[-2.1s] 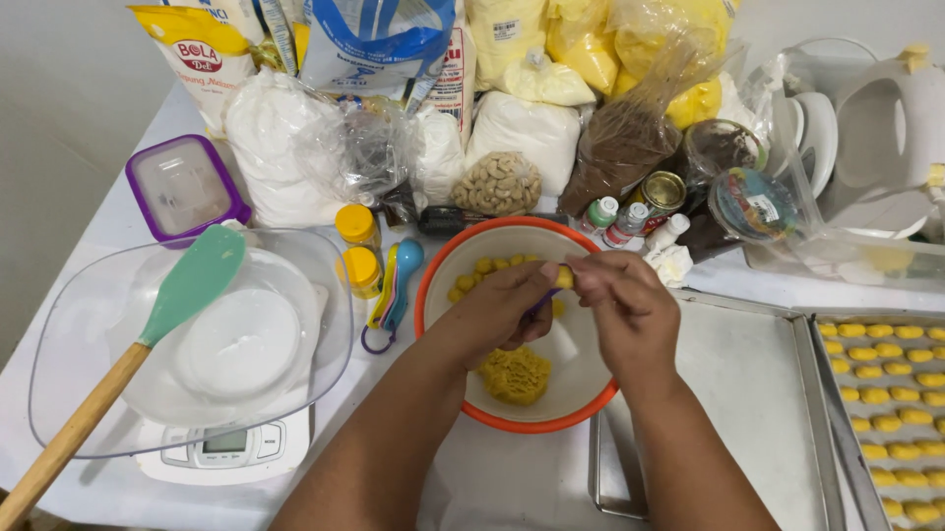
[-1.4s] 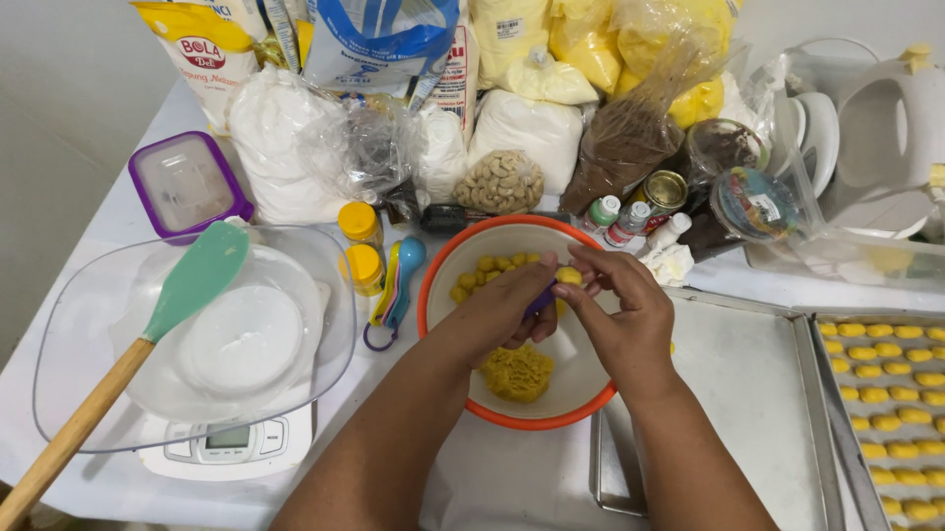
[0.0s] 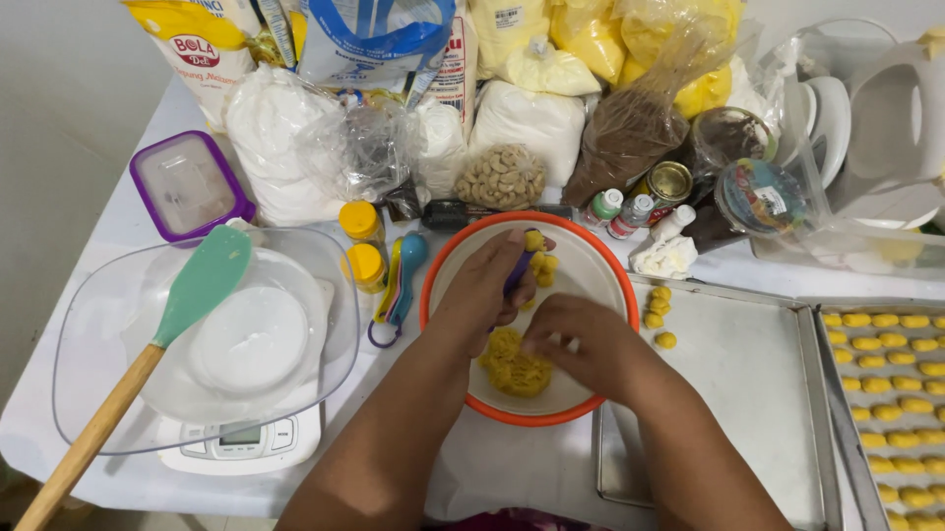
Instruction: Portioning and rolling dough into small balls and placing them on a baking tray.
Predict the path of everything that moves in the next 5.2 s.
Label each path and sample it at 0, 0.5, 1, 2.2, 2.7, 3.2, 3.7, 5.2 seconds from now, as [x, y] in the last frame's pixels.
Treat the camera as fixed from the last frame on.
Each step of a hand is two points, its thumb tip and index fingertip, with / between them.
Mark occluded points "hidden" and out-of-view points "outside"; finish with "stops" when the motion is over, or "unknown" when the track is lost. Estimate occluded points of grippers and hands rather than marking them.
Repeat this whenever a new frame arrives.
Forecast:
purple measuring spoon: [518, 268] [548, 302] [547, 305] [521, 255] [523, 255] [532, 262] [552, 269] [516, 276]
small yellow dough ball: [533, 239] [566, 280] [569, 280] hidden hidden hidden hidden hidden
small yellow dough ball: hidden hidden hidden hidden [545, 361] [537, 341] [575, 275] [535, 245]
left hand: [517, 229]/[542, 233] [559, 268]/[583, 280] [563, 271]/[587, 287] [515, 227]/[537, 236] [518, 229]/[539, 236] [527, 233]/[548, 249] [551, 254]/[561, 263] [514, 228]/[557, 248]
right hand: [529, 347]/[526, 343] [565, 281]/[568, 275] [569, 288]/[577, 274] [582, 284]/[567, 271] [540, 375]/[538, 352] [547, 352]/[538, 335] [589, 268]/[578, 257] [532, 382]/[523, 385]

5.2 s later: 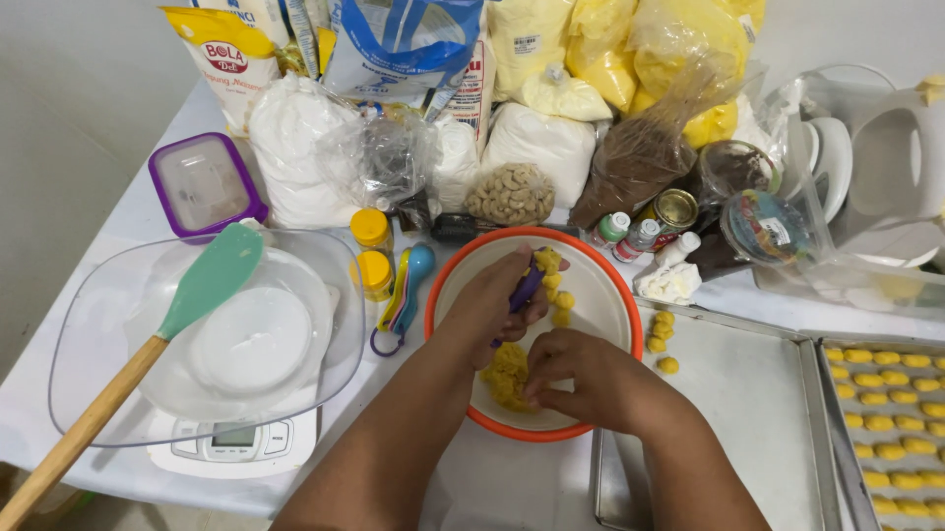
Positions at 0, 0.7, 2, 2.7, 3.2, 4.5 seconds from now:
purple measuring spoon: [524, 289] [553, 315] hidden [554, 317] [554, 320] [515, 260]
small yellow dough ball: [545, 260] [577, 293] [579, 285] [585, 291] [584, 296] hidden
left hand: [525, 242]/[566, 265] [570, 280]/[590, 293] [576, 282]/[592, 293] [571, 279]/[594, 284] [573, 278]/[588, 312] [503, 234]/[537, 235]
right hand: [534, 397]/[525, 400] [571, 304]/[577, 284] [585, 295]/[593, 273] [609, 284]/[605, 269] [568, 310]/[591, 269] [575, 314]/[562, 302]

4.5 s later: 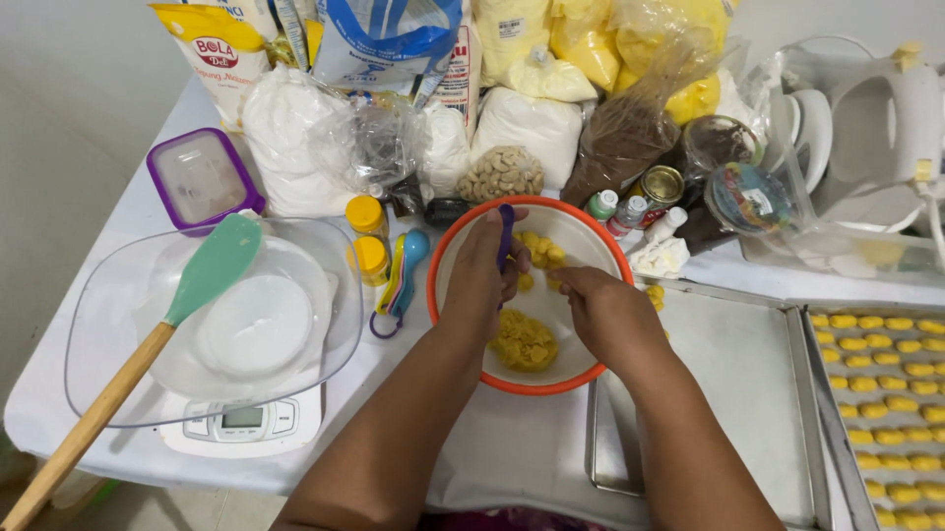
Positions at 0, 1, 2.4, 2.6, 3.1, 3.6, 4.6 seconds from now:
purple measuring spoon: [505, 237] [509, 288] [537, 328] [535, 332] [535, 333] [532, 344] [528, 344]
left hand: [492, 212]/[525, 213] [498, 261]/[530, 261] [548, 296]/[556, 301] [545, 298]/[560, 301] [547, 300]/[566, 314] [544, 294]/[563, 334] [548, 300]/[564, 302]
right hand: [566, 288]/[554, 278] [540, 387]/[536, 377] [560, 318]/[558, 290] [559, 314]/[551, 313] [558, 317]/[559, 302] [550, 327]/[546, 305] [559, 320]/[551, 313]

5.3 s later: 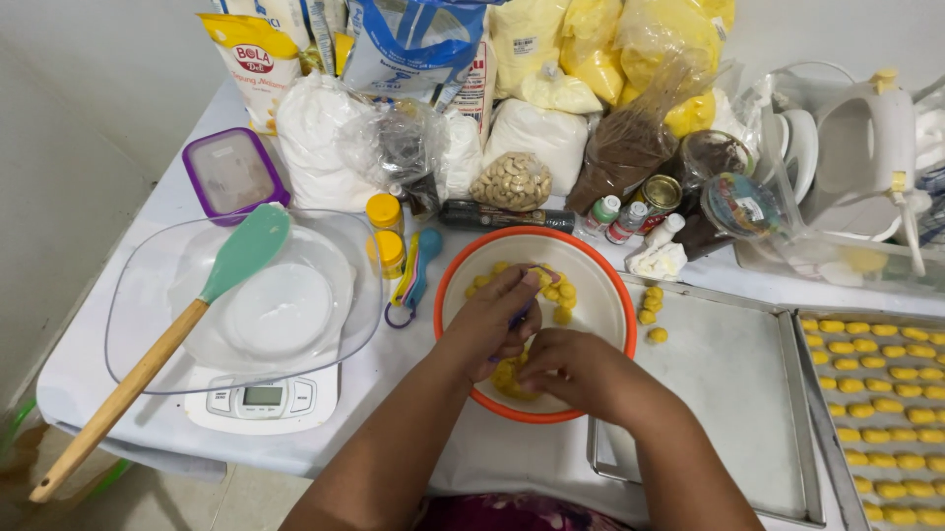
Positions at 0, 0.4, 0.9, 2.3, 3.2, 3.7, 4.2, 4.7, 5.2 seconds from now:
purple measuring spoon: [518, 317] [529, 315] [532, 317] [512, 285] [479, 268] [484, 270] [536, 308] [533, 315] [514, 302]
small yellow dough ball: hidden [553, 291] [553, 290] [593, 267] hidden hidden hidden hidden hidden
small yellow dough ball: hidden hidden hidden hidden hidden hidden [566, 282] [548, 291] [525, 266]
left hand: [535, 270]/[547, 268] [536, 277]/[556, 282] [543, 277]/[562, 289] [505, 255]/[536, 260] [469, 247]/[491, 233] [474, 247]/[499, 235] [538, 276]/[561, 293] [542, 272]/[556, 289] [515, 256]/[536, 270]
right hand: [528, 381]/[522, 377] [555, 307]/[561, 282] [565, 292]/[564, 279] [603, 262]/[592, 248] [505, 362]/[501, 355] [529, 323]/[520, 316] [571, 300]/[567, 271] [553, 295]/[548, 290] [573, 303]/[558, 305]

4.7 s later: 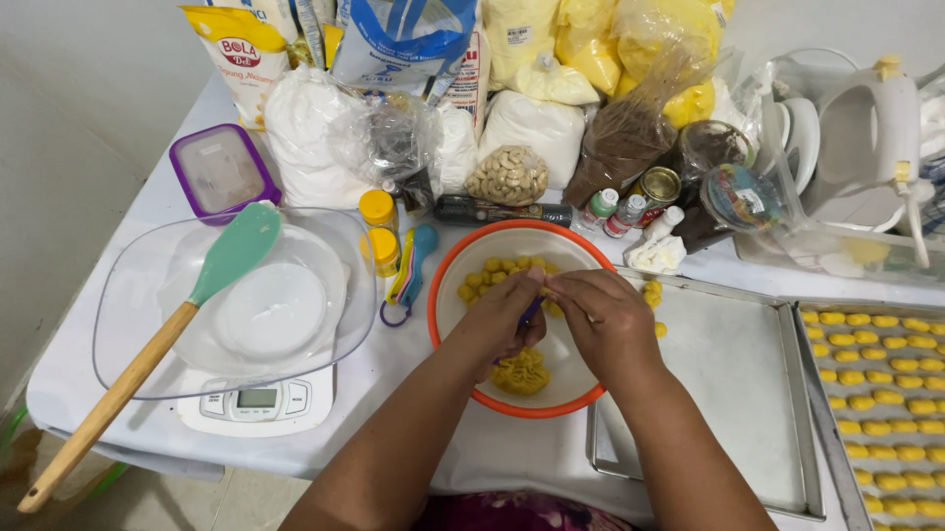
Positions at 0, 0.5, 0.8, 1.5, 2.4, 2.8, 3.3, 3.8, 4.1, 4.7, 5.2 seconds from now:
purple measuring spoon: [530, 310] [511, 297] [512, 306] [530, 316] [518, 308] [509, 292] [527, 305] [529, 309] [534, 310] [532, 311] [525, 302]
small yellow dough ball: [545, 286] [521, 260] [521, 261] hidden [534, 270] [519, 261] [544, 277] [551, 284] [549, 292] [547, 279] [540, 271]
left hand: [538, 266]/[554, 283] [511, 251]/[532, 265] [521, 257]/[540, 269] [543, 270]/[561, 299] [524, 261]/[539, 285] [504, 242]/[523, 280] [532, 261]/[543, 302] [535, 266]/[560, 290] [541, 270]/[565, 291] [536, 273]/[560, 282] [530, 267]/[550, 272]
right hand: [550, 290]/[545, 284] [570, 298]/[556, 299] [520, 366]/[514, 361] [548, 288]/[542, 282] [579, 278]/[560, 269] [519, 369]/[511, 367] [558, 285]/[561, 259] [577, 263]/[564, 250] [550, 273]/[553, 269] [590, 264]/[565, 253] [569, 275]/[553, 257]

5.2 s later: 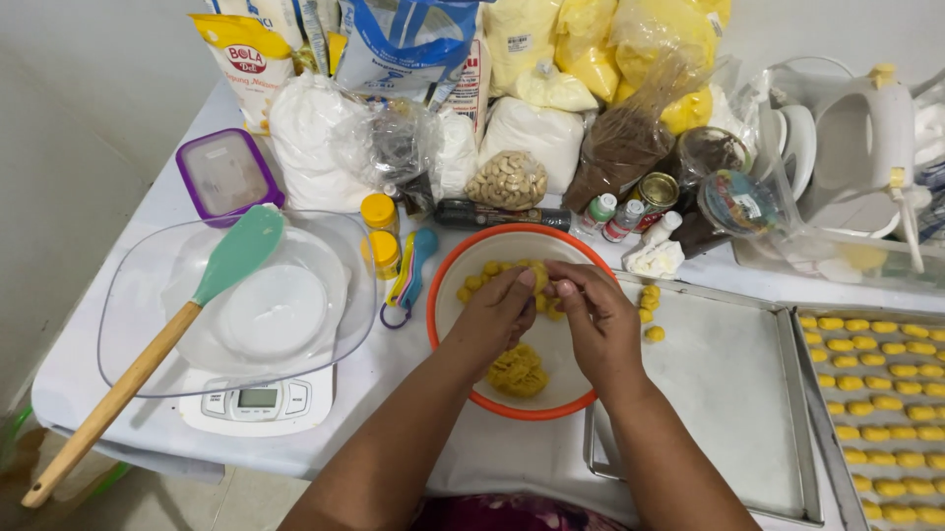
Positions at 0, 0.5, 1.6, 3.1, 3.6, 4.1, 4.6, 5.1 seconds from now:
purple measuring spoon: [523, 306] [516, 297] [518, 289] [496, 270] [499, 271] [505, 276] [543, 297] hidden
left hand: [527, 272]/[548, 277] [504, 254]/[534, 312] [505, 248]/[554, 267] [476, 240]/[528, 270] [487, 237]/[536, 276] [496, 256]/[507, 242] [540, 288]/[550, 284] [557, 296]/[563, 298]
right hand: [565, 279]/[550, 261] [549, 285]/[541, 250] [538, 297]/[544, 286] [552, 310]/[537, 300] [512, 381]/[512, 369] [521, 365]/[514, 359] [571, 299]/[563, 274] [561, 304]/[560, 287]

